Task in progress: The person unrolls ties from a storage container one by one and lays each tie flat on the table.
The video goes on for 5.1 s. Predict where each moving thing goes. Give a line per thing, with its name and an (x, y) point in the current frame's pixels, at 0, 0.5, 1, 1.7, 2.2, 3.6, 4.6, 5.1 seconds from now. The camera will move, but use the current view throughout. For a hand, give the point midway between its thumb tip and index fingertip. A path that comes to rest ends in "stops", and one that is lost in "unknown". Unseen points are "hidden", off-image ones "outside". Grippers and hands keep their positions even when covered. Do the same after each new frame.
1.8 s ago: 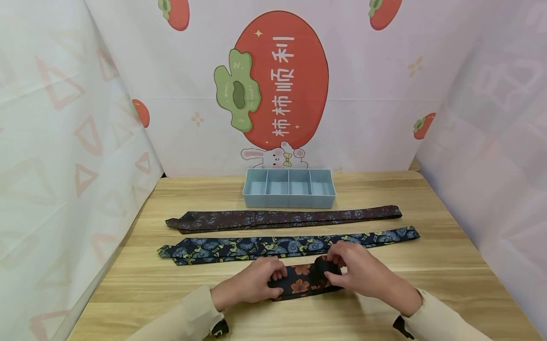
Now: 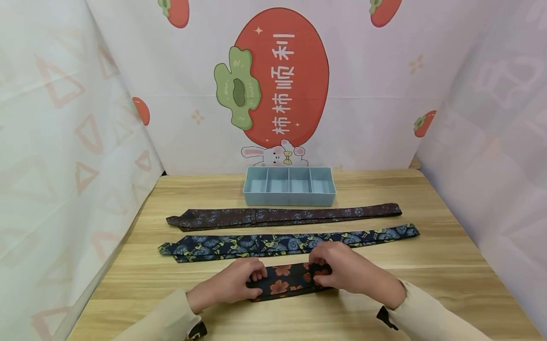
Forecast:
left hand: (266, 288) (260, 287) (260, 287) (260, 287) (258, 287) (239, 288) (227, 288) (220, 288)
right hand: (313, 275) (311, 276) (330, 269) (346, 266) (333, 272) (338, 270) (338, 272) (349, 269)

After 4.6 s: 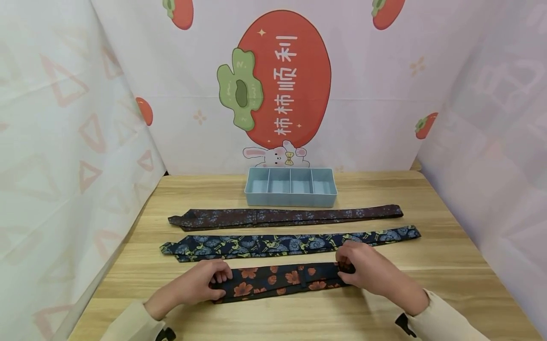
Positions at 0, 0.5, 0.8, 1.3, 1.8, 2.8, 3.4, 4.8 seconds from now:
left hand: (228, 288) (221, 288) (218, 287) (217, 287) (217, 289) (202, 291) (202, 290) (187, 293)
right hand: (340, 273) (350, 269) (363, 269) (359, 266) (355, 271) (375, 262) (358, 266) (371, 264)

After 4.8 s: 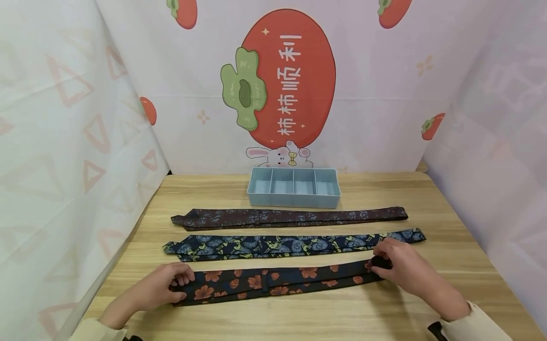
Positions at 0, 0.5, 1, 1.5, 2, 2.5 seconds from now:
dark tie with orange flowers: (282, 281) (288, 281) (289, 281) (290, 280) (295, 281) (296, 280)
right hand: (374, 267) (397, 263) (396, 259) (396, 261) (424, 253) (432, 254)

